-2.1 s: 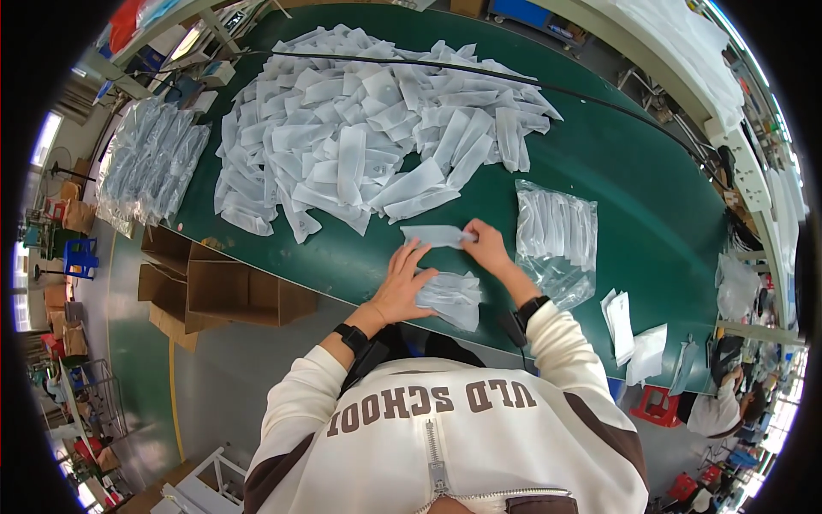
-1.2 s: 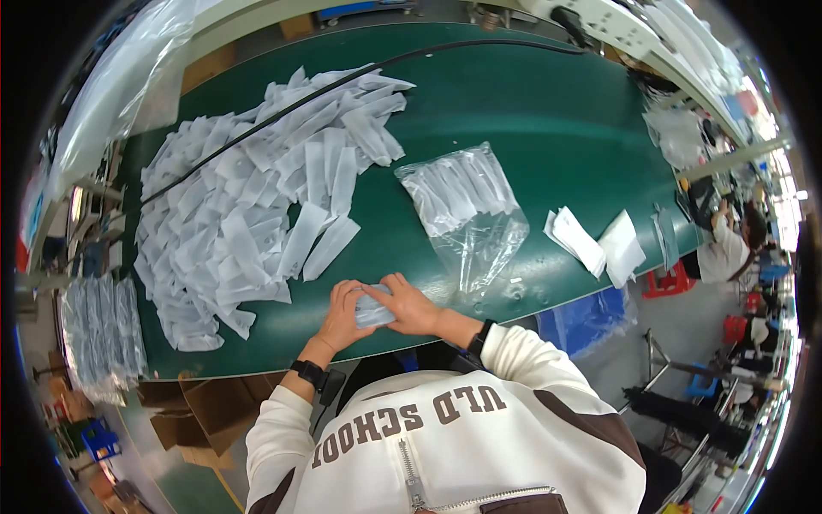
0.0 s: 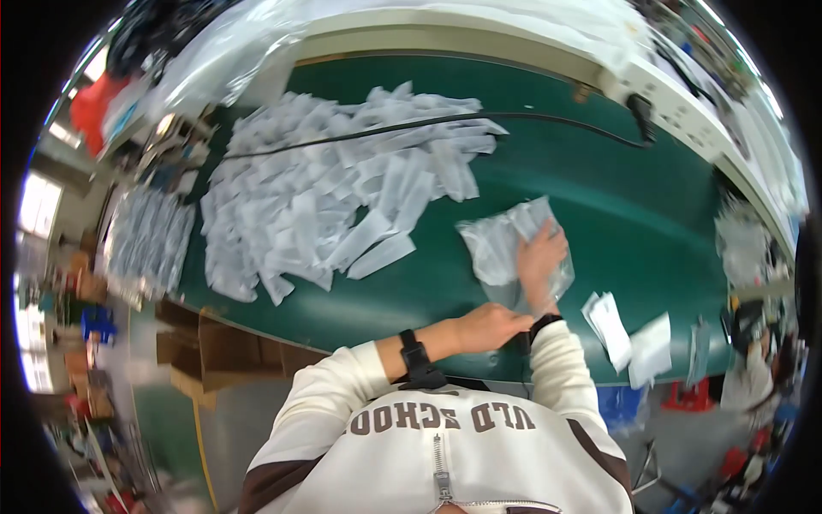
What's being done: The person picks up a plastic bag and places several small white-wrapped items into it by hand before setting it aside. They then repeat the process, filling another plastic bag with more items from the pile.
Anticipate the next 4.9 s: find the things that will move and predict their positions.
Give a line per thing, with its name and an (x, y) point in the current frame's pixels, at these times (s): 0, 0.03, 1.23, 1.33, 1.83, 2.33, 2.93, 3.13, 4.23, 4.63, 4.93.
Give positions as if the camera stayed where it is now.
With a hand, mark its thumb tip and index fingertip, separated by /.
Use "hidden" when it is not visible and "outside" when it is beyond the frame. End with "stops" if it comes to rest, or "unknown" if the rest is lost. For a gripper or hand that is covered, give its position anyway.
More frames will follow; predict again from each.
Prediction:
bundle of white-wrapped items: hidden hidden (354, 286) (358, 288) (370, 313) (381, 322) (388, 315) (390, 313) (398, 311) (408, 319) (402, 320)
white-wrapped item: (360, 240) (360, 240) (360, 240) (353, 248) (376, 301) hidden hidden hidden hidden hidden hidden
white-wrapped item: hidden hidden hidden hidden (382, 258) (384, 255) (392, 303) (394, 303) hidden hidden hidden
left hand: (524, 331)/(522, 327) (521, 328)/(519, 323) (359, 308)/(352, 292) (355, 312)/(349, 298) (359, 322)/(356, 312) (372, 337)/(371, 310) (376, 330)/(376, 309) (378, 331)/(378, 309) (385, 327)/(383, 300) (395, 341)/(397, 307) (391, 339)/(387, 301)
right hand: (522, 235)/(553, 218) (521, 234)/(551, 216) (361, 271)/(358, 258) (362, 247)/(360, 238) (395, 302)/(395, 296) (372, 239)/(374, 229) (408, 300)/(418, 299) (408, 301)/(420, 300) (420, 289)/(418, 281) (431, 184)/(423, 170) (422, 260)/(430, 251)

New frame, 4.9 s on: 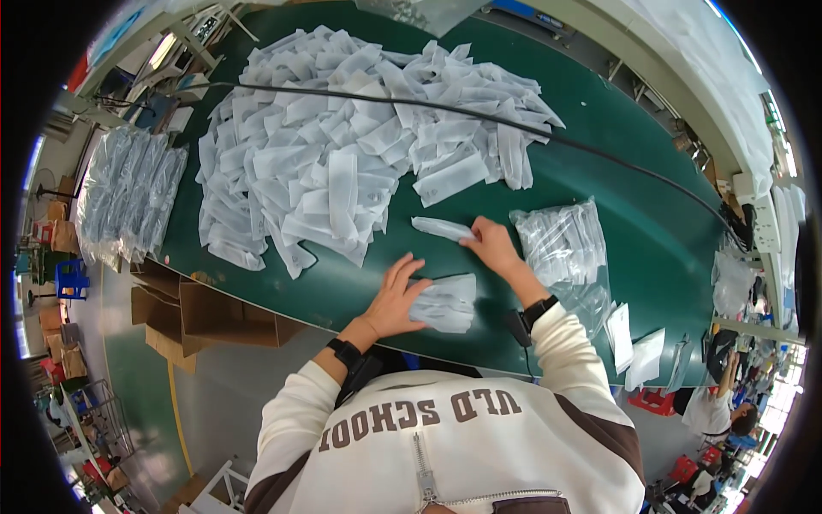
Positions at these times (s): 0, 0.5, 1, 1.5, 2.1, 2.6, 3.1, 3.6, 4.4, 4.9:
clear plastic bag of wrapped items: (566, 261) (566, 261) (566, 261) (623, 297) (608, 276) (592, 259) (565, 247) (558, 256) stops
bundle of white-wrapped items: (442, 303) (448, 294) (447, 304) (568, 363) (553, 266) (542, 230) hidden hidden hidden hidden
bundle of white-wrapped items: hidden hidden hidden hidden hidden hidden hidden hidden (455, 265) (399, 294)
white-wrapped item: (443, 230) (447, 272) hidden hidden hidden hidden hidden hidden hidden hidden
white-wrapped item: hidden hidden hidden hidden hidden hidden hidden hidden (461, 210) (465, 250)
left hand: (425, 321)/(431, 282) (432, 313)/(440, 279) (448, 280)/(452, 269) (556, 336)/(563, 322) (544, 321)/(542, 317) (550, 335)/(548, 330) (520, 282)/(520, 268) (437, 214)/(441, 194) (445, 280)/(448, 263) (376, 280)/(372, 281)
right hand: (467, 239)/(477, 232) (454, 297)/(460, 255) (452, 336)/(467, 289) (562, 382)/(583, 360) (553, 275)/(546, 261) (522, 234)/(563, 218) (528, 267)/(561, 239) (604, 285)/(608, 278) (459, 227)/(462, 211) (456, 228)/(457, 221)

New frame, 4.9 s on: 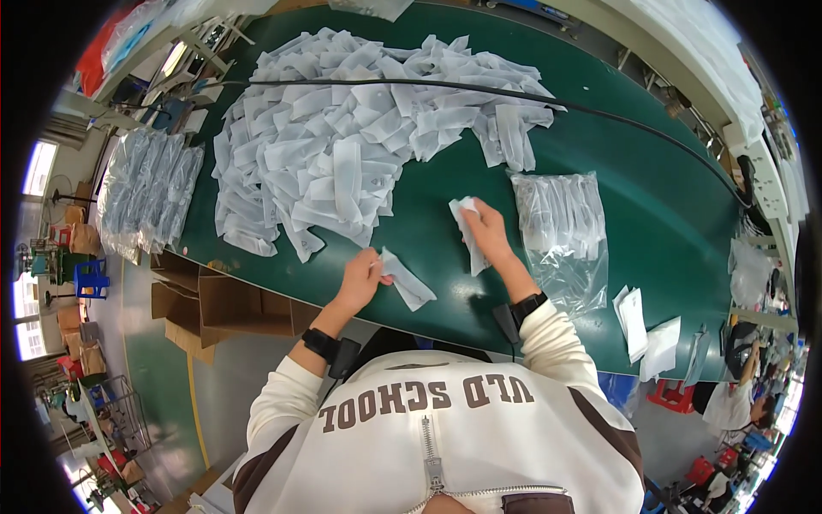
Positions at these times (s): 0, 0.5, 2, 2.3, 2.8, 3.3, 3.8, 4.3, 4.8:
bundle of white-wrapped items: (406, 279) (400, 283) (397, 300) (398, 293) (386, 301) (390, 300) (393, 292) (401, 281) (421, 284)
white-wrapped item: (470, 235) (452, 251) hidden hidden hidden hidden hidden hidden hidden
white-wrapped item: hidden hidden (380, 261) (379, 278) hidden hidden hidden hidden hidden
white-wrapped item: hidden hidden hidden hidden hidden (376, 243) (380, 238) (395, 259) hidden
left hand: (384, 265)/(380, 266) (402, 289)/(412, 269) (397, 317)/(400, 297) (393, 309)/(396, 292) (386, 320)/(390, 293) (379, 315)/(385, 289) (383, 314)/(393, 287) (396, 302)/(399, 259) (418, 303)/(426, 262)
right hand: (460, 213)/(462, 207) (462, 257)/(473, 244) (400, 256)/(404, 239) (404, 283)/(405, 265) (362, 232)/(362, 220) (400, 265)/(404, 249) (405, 265)/(405, 249) (413, 299)/(411, 262) (420, 308)/(428, 264)

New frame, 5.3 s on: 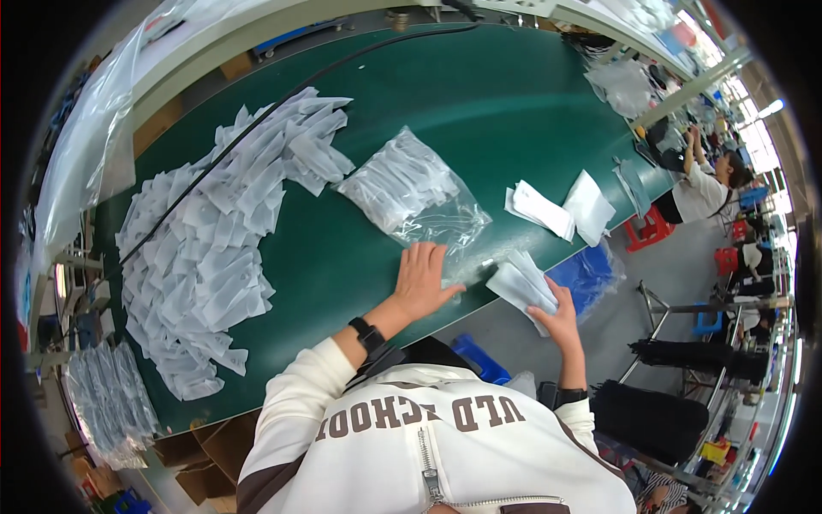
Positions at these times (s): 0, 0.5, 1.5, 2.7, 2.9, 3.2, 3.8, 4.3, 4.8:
bundle of white-wrapped items: (523, 285) (428, 222) hidden hidden hidden hidden hidden hidden hidden
bundle of white-wrapped items: hidden hidden (248, 350) (286, 352) (294, 353) (302, 361) (307, 357) (306, 354) (303, 349)
white-wrapped item: hidden hidden hidden (288, 300) (282, 323) (297, 318) hidden hidden hidden
left hand: (455, 279)/(447, 253) (443, 261)/(442, 258) (272, 345)/(262, 343) (290, 361)/(276, 348) (298, 364)/(289, 354) (309, 365)/(302, 357) (313, 368)/(305, 352) (315, 367)/(307, 355) (318, 364)/(298, 344)
right hand: (521, 317)/(534, 281) (435, 240)/(455, 208) (299, 301)/(287, 299) (288, 313)/(278, 296) (291, 326)/(277, 308) (322, 323)/(314, 307) (280, 315)/(271, 307) (285, 330)/(287, 318) (304, 331)/(291, 324)

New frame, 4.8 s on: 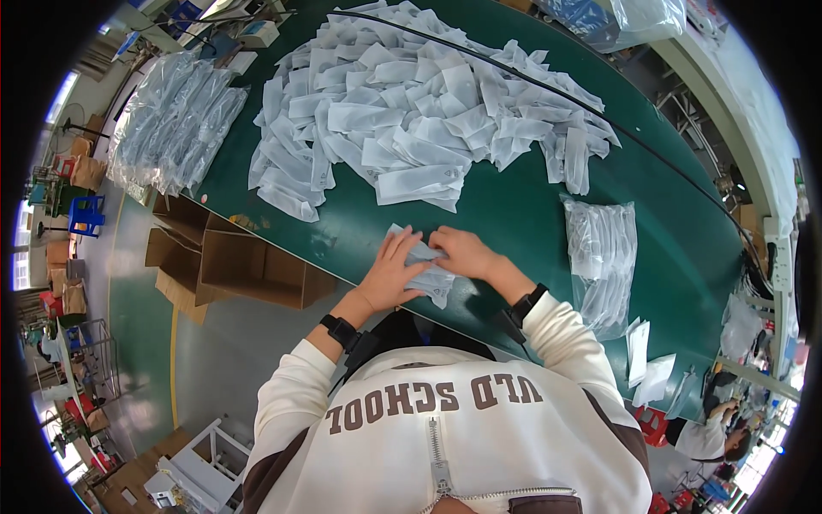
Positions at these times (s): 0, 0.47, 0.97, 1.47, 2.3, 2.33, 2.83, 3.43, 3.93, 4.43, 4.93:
bundle of white-wrapped items: (424, 267) (428, 272) (443, 283) (476, 282) (548, 350) (559, 361) (587, 330) (573, 303) (581, 292) hidden hidden
white-wrapped item: hidden hidden (484, 195) (481, 256) hidden hidden hidden hidden hidden hidden hidden
left hand: (421, 289)/(429, 261) (424, 295)/(429, 254) (435, 306)/(447, 261) (465, 309)/(486, 274) (542, 309)/(554, 291) (554, 317)/(566, 298) (585, 317)/(584, 313) (576, 316)/(575, 315) (562, 322)/(563, 319) (516, 276)/(525, 263) (420, 239)/(429, 223)
right hand: (438, 255)/(435, 239) (436, 200)/(437, 180) (477, 227)/(491, 217) (494, 279)/(500, 254) (542, 382)/(553, 342) (557, 393)/(563, 355) (588, 350)/(588, 325) (566, 321)/(584, 310) (556, 308)/(593, 298) (560, 333)/(566, 331) (478, 231)/(485, 222)

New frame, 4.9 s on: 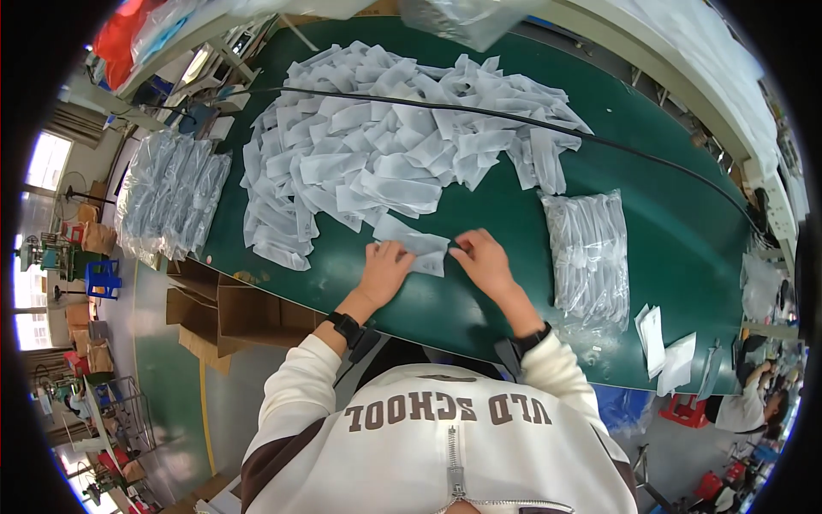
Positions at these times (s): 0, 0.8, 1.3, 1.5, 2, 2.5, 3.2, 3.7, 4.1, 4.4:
bundle of white-wrapped items: (414, 247) (410, 276) (415, 287) (420, 289) (419, 296) (432, 290) (444, 286) (452, 279) (448, 276) (444, 275)
white-wrapped item: hidden hidden (396, 222) (396, 222) (393, 247) hidden hidden hidden hidden hidden
white-wrapped item: hidden hidden (461, 234) (451, 237) (453, 236) (450, 230) (449, 273) hidden hidden hidden
white-wrapped item: hidden hidden (468, 225) (462, 225) (475, 225) (475, 225) (451, 243) (451, 255) hidden hidden
left hand: (406, 272)/(411, 256) (404, 288)/(412, 274) (414, 303)/(424, 281) (419, 305)/(431, 284) (411, 310)/(420, 291) (423, 309)/(435, 290) (437, 312)/(449, 283) (451, 310)/(459, 267) (445, 255)/(435, 240) (425, 243)/(417, 240)
right hand: (456, 255)/(462, 244) (423, 220)/(424, 198) (467, 249)/(479, 237) (470, 239)/(483, 227) (417, 260)/(420, 244) (461, 259)/(465, 249) (475, 257)/(481, 243) (453, 310)/(466, 269) unknown

